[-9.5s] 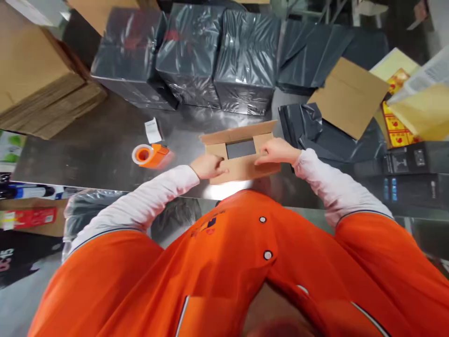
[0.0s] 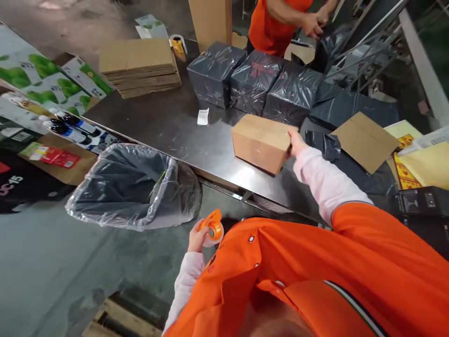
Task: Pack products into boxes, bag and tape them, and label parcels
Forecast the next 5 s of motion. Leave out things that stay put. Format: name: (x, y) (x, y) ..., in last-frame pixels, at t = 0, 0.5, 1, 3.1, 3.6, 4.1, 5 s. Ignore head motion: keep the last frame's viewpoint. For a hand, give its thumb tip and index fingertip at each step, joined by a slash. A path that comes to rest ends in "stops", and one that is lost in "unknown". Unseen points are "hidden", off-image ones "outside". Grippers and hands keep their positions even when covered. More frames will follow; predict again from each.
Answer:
orange tape dispenser: (212, 228) (199, 176) (147, 134) hidden (191, 149) (230, 130) (207, 99)
small brown cardboard box: hidden (251, 148) (164, 116) (129, 111) stops
small brown cardboard box: hidden hidden hidden hidden (249, 158) (248, 150) (233, 137)
left hand: (210, 227)/(208, 220) (203, 181)/(197, 174) (166, 135)/(165, 140) unknown

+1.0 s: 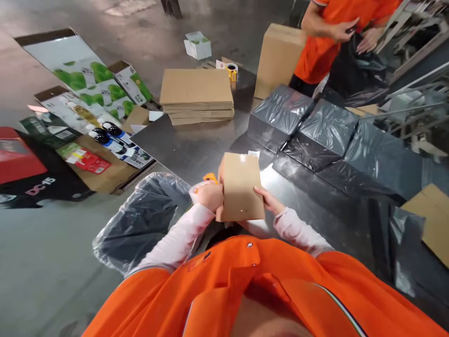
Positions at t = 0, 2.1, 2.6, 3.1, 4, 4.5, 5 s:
orange tape dispenser: (204, 184) hidden (252, 214) (311, 212) (303, 185) (338, 201) (354, 222)
small brown cardboard box: (240, 186) (213, 168) stops
small brown cardboard box: hidden hidden (301, 219) (330, 242) (319, 229) (329, 251) (340, 260)

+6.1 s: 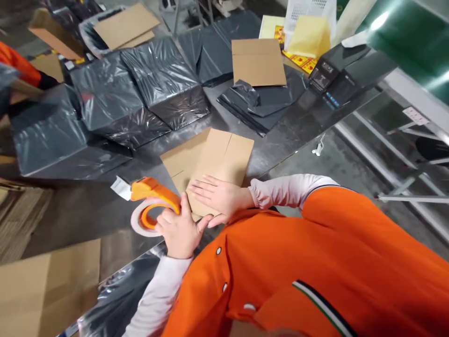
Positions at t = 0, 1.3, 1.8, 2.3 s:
orange tape dispenser: (154, 208) hidden hidden (201, 176)
small brown cardboard box: (212, 173) (209, 174) (206, 174) (222, 156)
right hand: (206, 226)/(191, 195) (206, 232)/(180, 205) (197, 216)/(175, 214) (222, 218)/(213, 219)

